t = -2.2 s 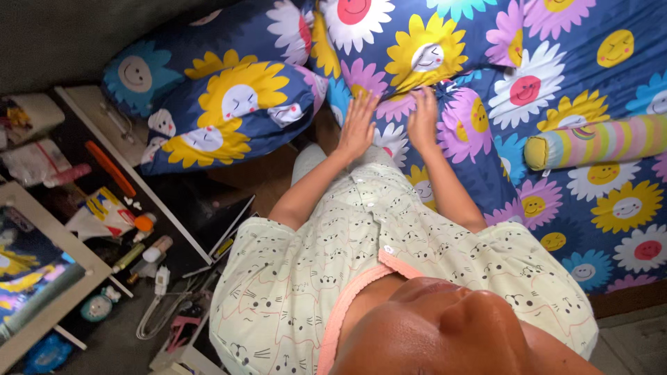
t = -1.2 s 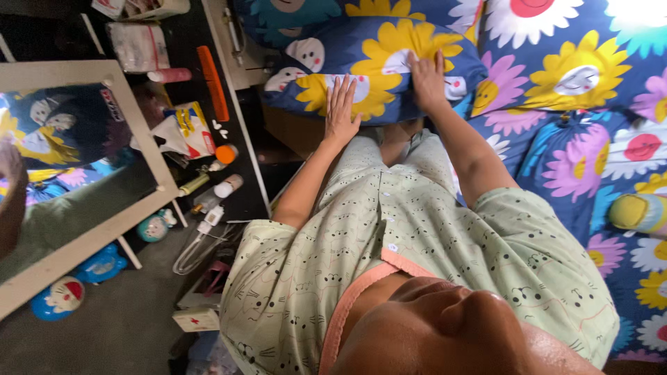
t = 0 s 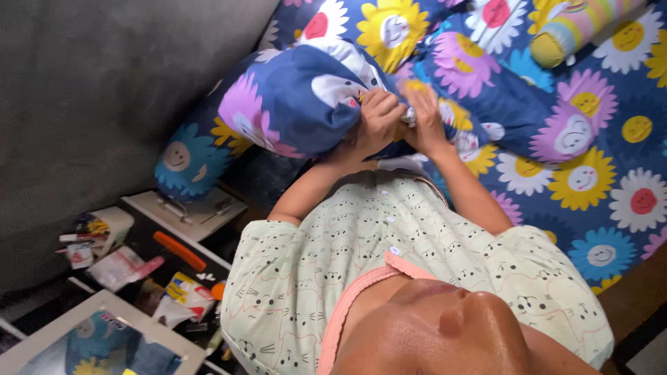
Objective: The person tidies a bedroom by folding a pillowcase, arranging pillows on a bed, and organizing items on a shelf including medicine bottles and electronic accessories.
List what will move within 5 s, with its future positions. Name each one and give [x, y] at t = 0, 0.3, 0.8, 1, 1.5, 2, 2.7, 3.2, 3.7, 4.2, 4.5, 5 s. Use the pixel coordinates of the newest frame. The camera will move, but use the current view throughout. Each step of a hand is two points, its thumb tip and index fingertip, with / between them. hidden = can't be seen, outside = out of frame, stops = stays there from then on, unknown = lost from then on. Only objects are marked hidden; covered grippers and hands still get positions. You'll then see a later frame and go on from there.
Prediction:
navy flower-print pillow: [318, 99] [386, 66] [451, 77] [429, 70] outside outside [376, 36] stops
left hand: [399, 118]/[403, 106] [435, 105]/[429, 69] [458, 79]/[452, 62] [478, 78]/[472, 63] [377, 45]/[353, 5] outside [352, 27]/[343, 17] [355, 26]/[350, 1] [367, 40]/[365, 15] [378, 119]/[362, 96] [361, 128]/[338, 110] [267, 159]/[240, 151]
right hand: [395, 122]/[406, 89] [458, 103]/[461, 101] [509, 87]/[544, 42] [470, 88]/[491, 58] [453, 3]/outside outside [407, 19]/[416, 22] [381, 30]/[410, 21] [381, 41]/[399, 23] [401, 115]/[407, 86] [388, 115]/[387, 84] [278, 137]/[258, 111]

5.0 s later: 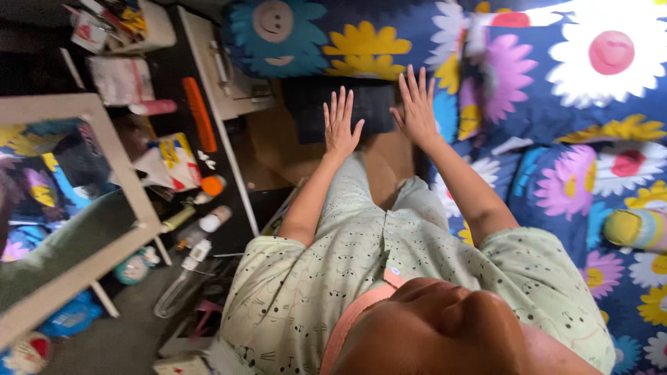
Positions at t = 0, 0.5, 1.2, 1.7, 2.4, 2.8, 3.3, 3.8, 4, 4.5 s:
navy flower-print bolster: [344, 40] [344, 40] [362, 63] [430, 176] [492, 292] [520, 263] [492, 229] [503, 237] [520, 242] [518, 236]
left hand: [363, 121]/[349, 92] [324, 83]/[311, 47] [319, 92]/[306, 45] [376, 165]/[386, 165] [487, 291]/[495, 296] [499, 253]/[511, 255] [482, 215]/[517, 210] [511, 206]/[519, 208] [513, 212]/[521, 214] [505, 240]/[524, 227]
right hand: [392, 111]/[403, 74] [355, 62]/[351, 25] [361, 84]/[350, 77] [420, 201]/[421, 199] [495, 327]/[497, 331] [512, 290]/[522, 294] [483, 251]/[509, 246] [508, 259]/[516, 259] [513, 265]/[522, 265] [516, 269]/[542, 269]

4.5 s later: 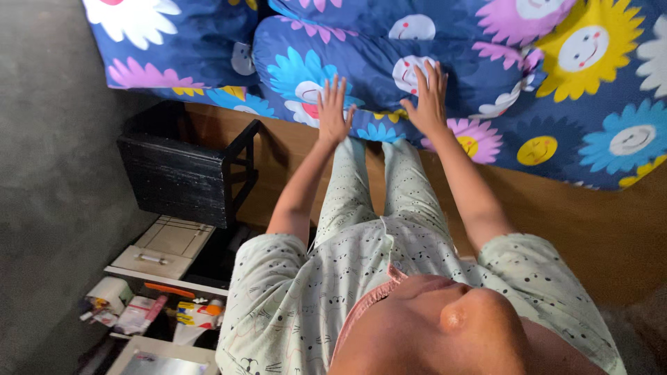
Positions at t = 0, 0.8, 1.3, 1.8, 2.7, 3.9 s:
left hand: [353, 106]/[341, 79] [311, 260]/[263, 262] [264, 331]/[226, 348] [268, 367]/outside outside outside
right hand: [403, 102]/[416, 69] [322, 252]/[295, 233] [259, 330]/[221, 333] [261, 366]/outside outside outside

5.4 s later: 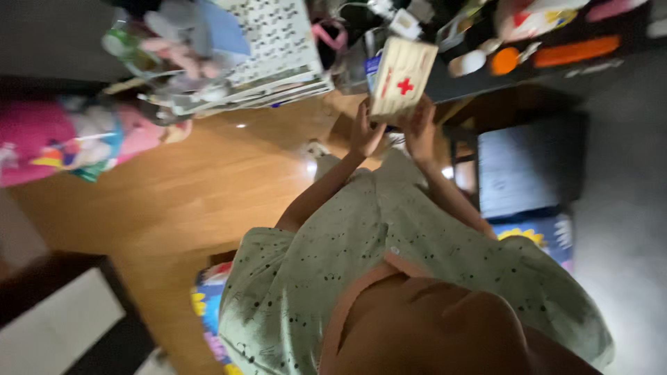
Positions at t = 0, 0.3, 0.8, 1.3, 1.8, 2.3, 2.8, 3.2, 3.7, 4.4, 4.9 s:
cream first aid box with red cross: [402, 81] [421, 71] [427, 66] [422, 89] hidden hidden hidden hidden hidden hidden hidden
left hand: [386, 119]/[374, 96] [419, 96]/[399, 81] [433, 84]/[404, 71] [354, 163]/[325, 149] [232, 292]/[196, 307] [98, 351]/outside outside outside outside outside outside
right hand: [403, 117]/[420, 94] [425, 101]/[435, 77] [432, 97]/[441, 71] [366, 145]/[354, 115] [224, 279]/[183, 278] [96, 331]/[50, 345] outside outside outside outside outside

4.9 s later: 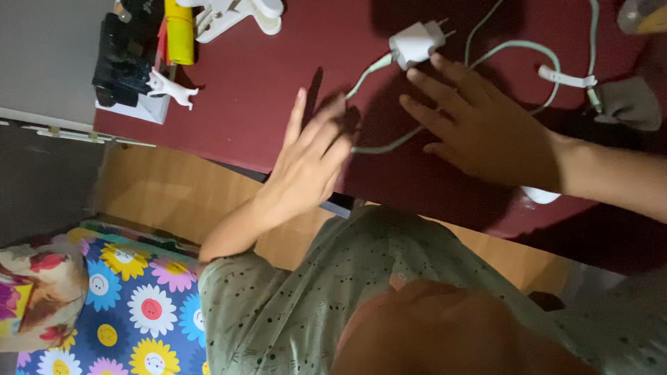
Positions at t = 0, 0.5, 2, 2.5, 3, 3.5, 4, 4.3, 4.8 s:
white charger with pale green cable: [416, 45] [328, 148] outside outside outside outside outside outside outside
left hand: [342, 154]/[345, 146] [298, 247]/[295, 248] outside/[440, 371] outside outside outside outside outside outside
right hand: [426, 155]/[404, 104] [351, 172]/[317, 138] outside outside outside outside outside outside outside

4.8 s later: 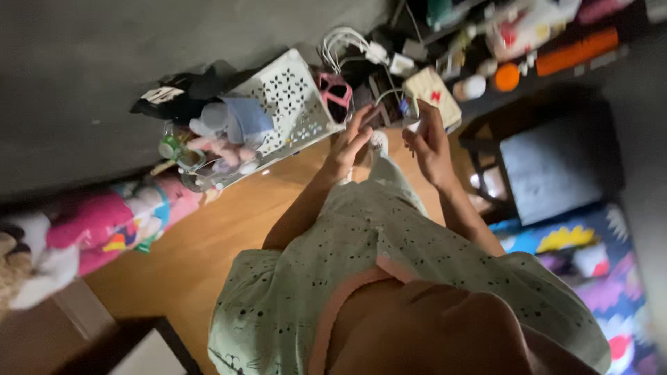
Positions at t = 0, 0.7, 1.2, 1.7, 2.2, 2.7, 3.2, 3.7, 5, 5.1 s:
white charger with pale green cable: [411, 117] [400, 42] [396, 62] [400, 37] hidden hidden hidden hidden hidden hidden
left hand: [366, 128]/[375, 105] [365, 49]/[335, 23] [381, 60]/[357, 33] [383, 89]/[358, 61] [302, 211]/[264, 207] [246, 360]/outside outside outside outside outside
right hand: [406, 130]/[413, 102] [393, 63]/[395, 40] [403, 69]/[401, 56] [385, 83]/[386, 55] [302, 203]/[277, 181] [236, 362]/[199, 370] outside outside outside outside

